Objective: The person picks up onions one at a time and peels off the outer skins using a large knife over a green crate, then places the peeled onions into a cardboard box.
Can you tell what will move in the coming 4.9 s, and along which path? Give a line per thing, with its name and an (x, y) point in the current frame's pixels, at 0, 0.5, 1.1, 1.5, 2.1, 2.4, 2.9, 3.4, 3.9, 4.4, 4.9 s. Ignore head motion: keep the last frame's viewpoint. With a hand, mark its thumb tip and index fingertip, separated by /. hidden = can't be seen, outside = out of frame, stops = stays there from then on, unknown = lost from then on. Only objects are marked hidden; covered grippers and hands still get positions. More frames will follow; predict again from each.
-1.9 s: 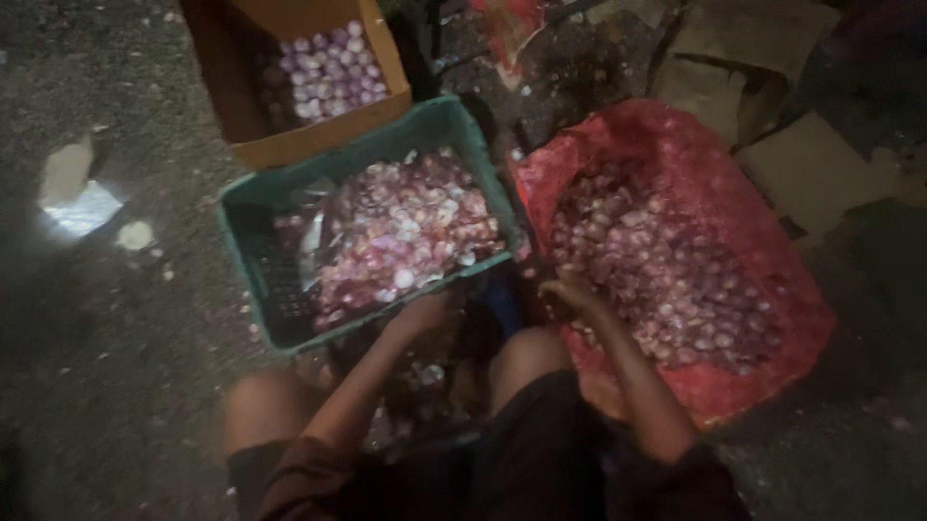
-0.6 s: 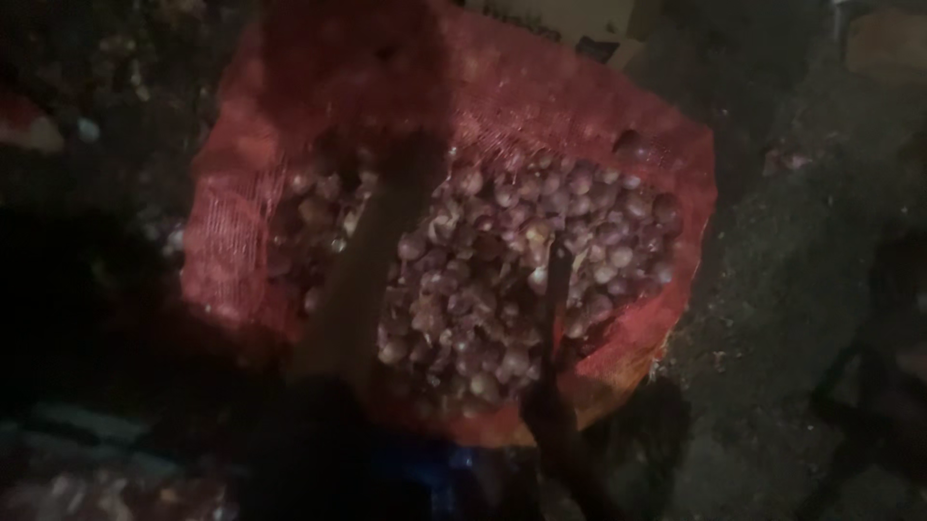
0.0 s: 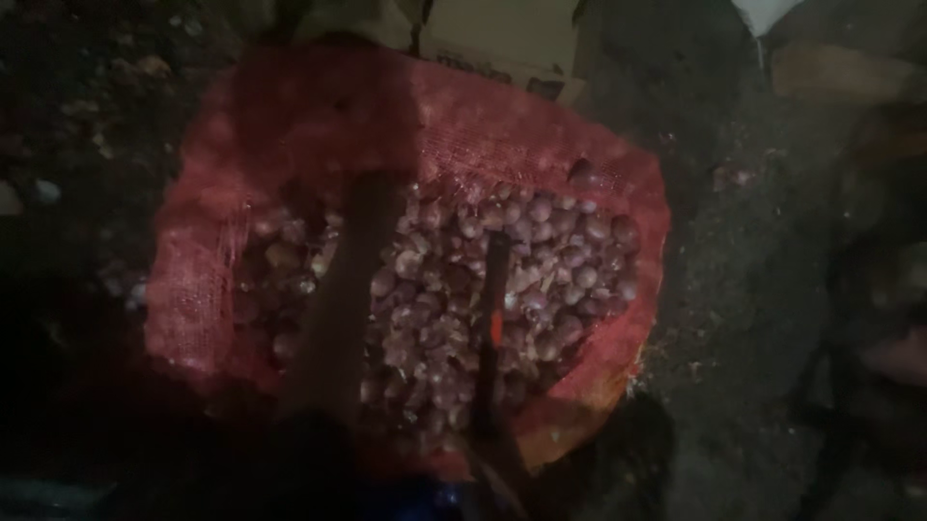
large knife with red-streaked blade: (492, 333) (489, 326) (522, 349) outside hidden hidden hidden outside hidden outside outside
pale pink onion: hidden hidden (385, 459) outside hidden hidden outside outside outside outside outside
left hand: (400, 193)/(393, 183) (408, 201)/(402, 187) (370, 476)/(350, 465) outside unknown
right hand: (478, 404)/(473, 397) (451, 431)/(449, 420) (476, 479)/(466, 447) outside unknown

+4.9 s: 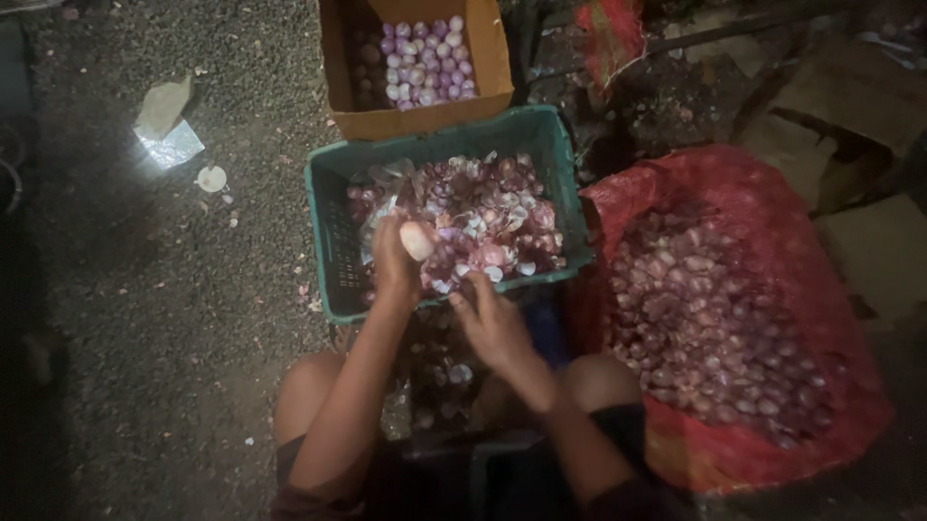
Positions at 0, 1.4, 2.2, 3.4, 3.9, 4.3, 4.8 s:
large knife with red-streaked blade: (442, 243) (420, 246) (492, 177) (388, 226) (400, 243) (403, 212) (393, 244)
pale pink onion: (416, 240) (376, 236) (456, 257) (415, 249) (422, 249) (436, 255) (407, 238)
left hand: (390, 213)/(404, 213) (361, 217)/(352, 215) (439, 223)/(450, 219) (383, 228)/(378, 225) (385, 233)/(382, 229) (396, 238)/(390, 230) (368, 225)/(360, 219)
right hand: (456, 293)/(471, 270) (445, 299)/(458, 278) (457, 277)/(466, 258) (434, 305)/(445, 284) (441, 310)/(450, 291) (444, 311)/(453, 294) (440, 323)/(452, 297)

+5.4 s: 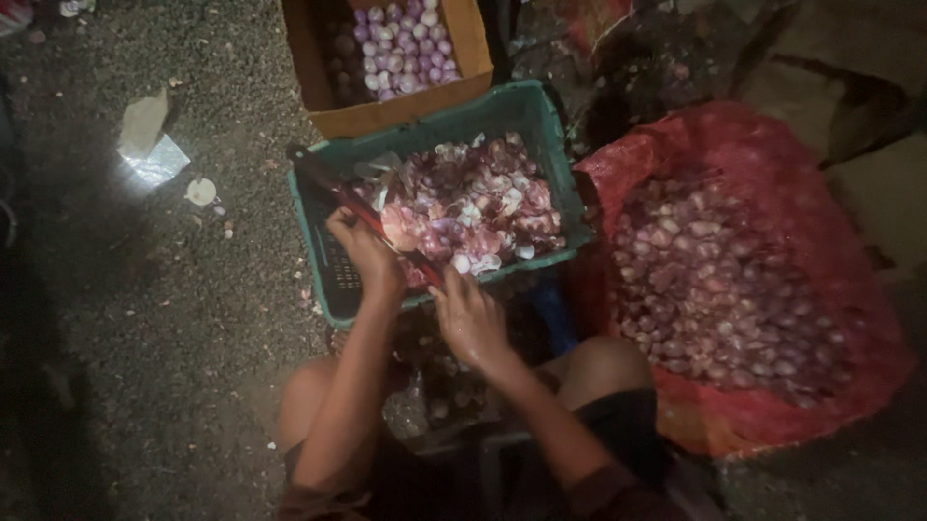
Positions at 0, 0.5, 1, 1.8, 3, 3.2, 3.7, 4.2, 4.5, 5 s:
large knife with red-streaked blade: (369, 217) (388, 215) (400, 244) (410, 247) (489, 172) (487, 174) (434, 202) (428, 209) (439, 199) (524, 185)
pale pink onion: (401, 226) (410, 224) (392, 223) (400, 225) (471, 278) (474, 279) (432, 239) (428, 247) (446, 256) (455, 259)
left hand: (364, 213)/(355, 204) (372, 214)/(360, 203) (362, 216)/(348, 206) (361, 211)/(350, 206) (464, 250)/(471, 250) (464, 251)/(482, 260) (407, 210)/(410, 214) (391, 212)/(408, 210) (408, 217)/(430, 221) (433, 231)/(432, 235)
right hand: (435, 292)/(447, 270) (442, 304)/(456, 277) (445, 315)/(459, 291) (442, 310)/(455, 287) (478, 276)/(481, 274) (482, 270)/(484, 270) (470, 302)/(470, 295) (456, 307)/(462, 292) (458, 296)/(466, 271) (465, 290)/(474, 278)

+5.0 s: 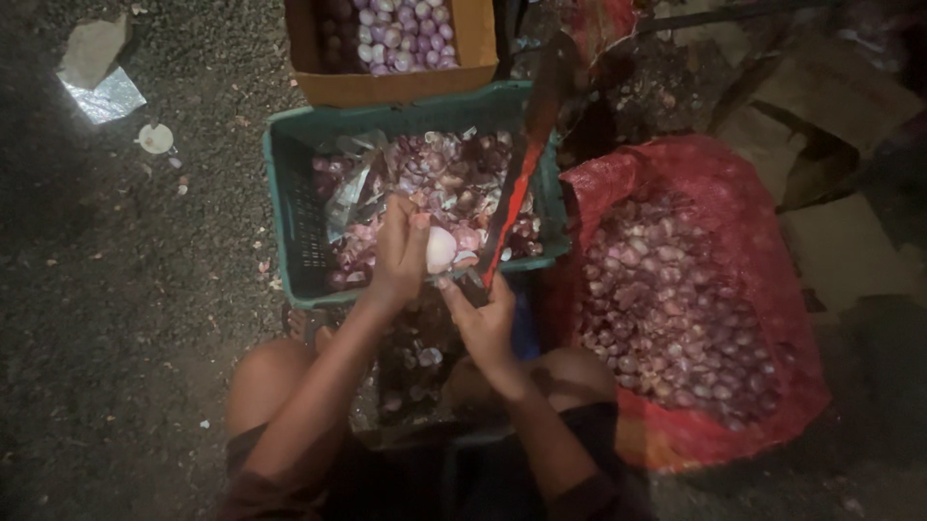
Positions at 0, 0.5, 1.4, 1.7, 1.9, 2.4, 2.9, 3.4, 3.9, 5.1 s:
large knife with red-streaked blade: (519, 181) (507, 171) (504, 179) (504, 194) (502, 205) (483, 225) (535, 224) (508, 181) (530, 196) (570, 206)
pale pink onion: (439, 249) (437, 252) (438, 254) (441, 257) (441, 258) (441, 265) (439, 267) (435, 256) (444, 262) (443, 287)
left hand: (420, 217)/(417, 220) (413, 221)/(415, 226) (419, 226)/(414, 230) (427, 238)/(415, 238) (429, 242)/(414, 242) (441, 260)/(427, 250) (437, 267)/(420, 258) (402, 230)/(406, 226) (416, 221)/(416, 220) (444, 230)/(476, 250)
right hand: (444, 282)/(455, 270) (437, 284)/(453, 273) (438, 283)/(457, 264) (439, 287)/(459, 269) (442, 289)/(459, 271) (442, 298)/(458, 284) (442, 301)/(457, 288) (439, 292)/(444, 287) (474, 272)/(469, 271) (533, 246)/(516, 242)

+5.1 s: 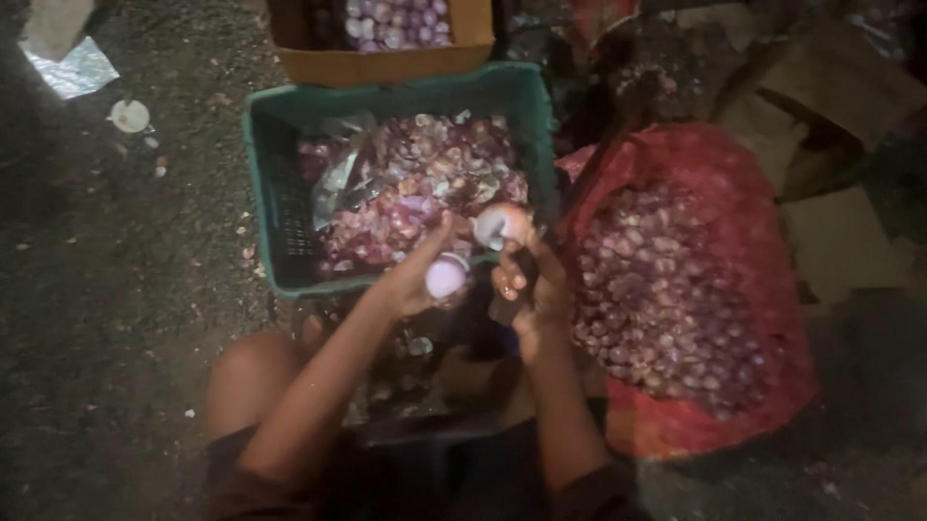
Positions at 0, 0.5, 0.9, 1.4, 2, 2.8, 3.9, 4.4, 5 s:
large knife with red-streaked blade: (577, 195) (510, 155) (474, 156) (470, 148) (553, 201) (586, 206) (742, 357) (715, 283) (742, 228)
pale pink onion: (445, 276) (430, 266) (425, 265) (433, 261) (352, 126) hidden hidden hidden hidden
left hand: (446, 219)/(479, 239) (450, 225)/(447, 195) (427, 192)/(438, 199) (422, 199)/(403, 194) (293, 76)/(320, 72) (385, 160)/(449, 187) (492, 228)/(488, 218) (629, 216)/(634, 200) (646, 216)/(652, 201)
right hand: (537, 236)/(520, 232) (464, 241)/(461, 219) (442, 258)/(443, 249) (435, 265)/(446, 249) (497, 233)/(500, 234) (520, 222)/(528, 222) (702, 319)/(704, 320) (662, 315)/(668, 316) (701, 229)/(706, 227)

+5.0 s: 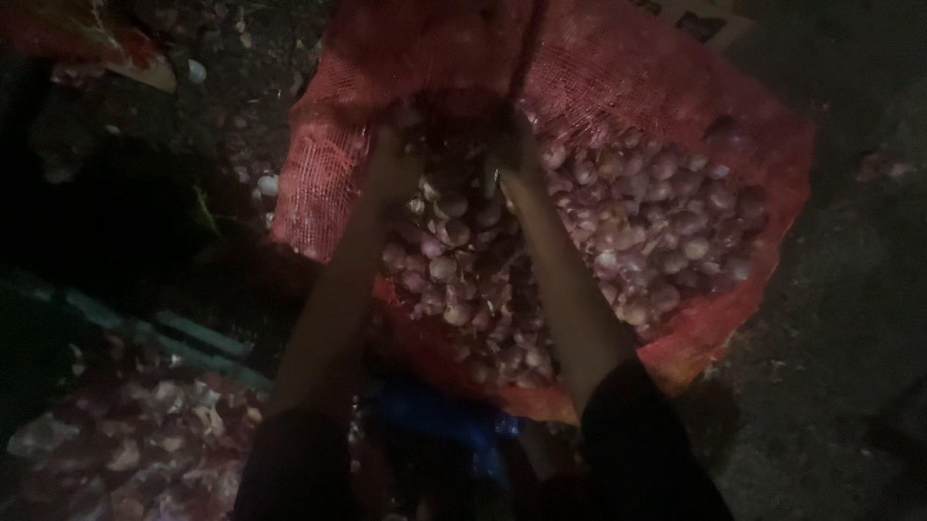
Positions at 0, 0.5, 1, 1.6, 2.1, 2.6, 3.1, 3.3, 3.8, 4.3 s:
large knife with red-streaked blade: (524, 58) (489, 86) hidden hidden hidden hidden hidden hidden outside outside
left hand: (416, 148)/(404, 119) (356, 140)/(383, 134) outside outside outside outside outside outside outside outside
right hand: (478, 118)/(486, 100) (450, 162)/(460, 136) outside unknown

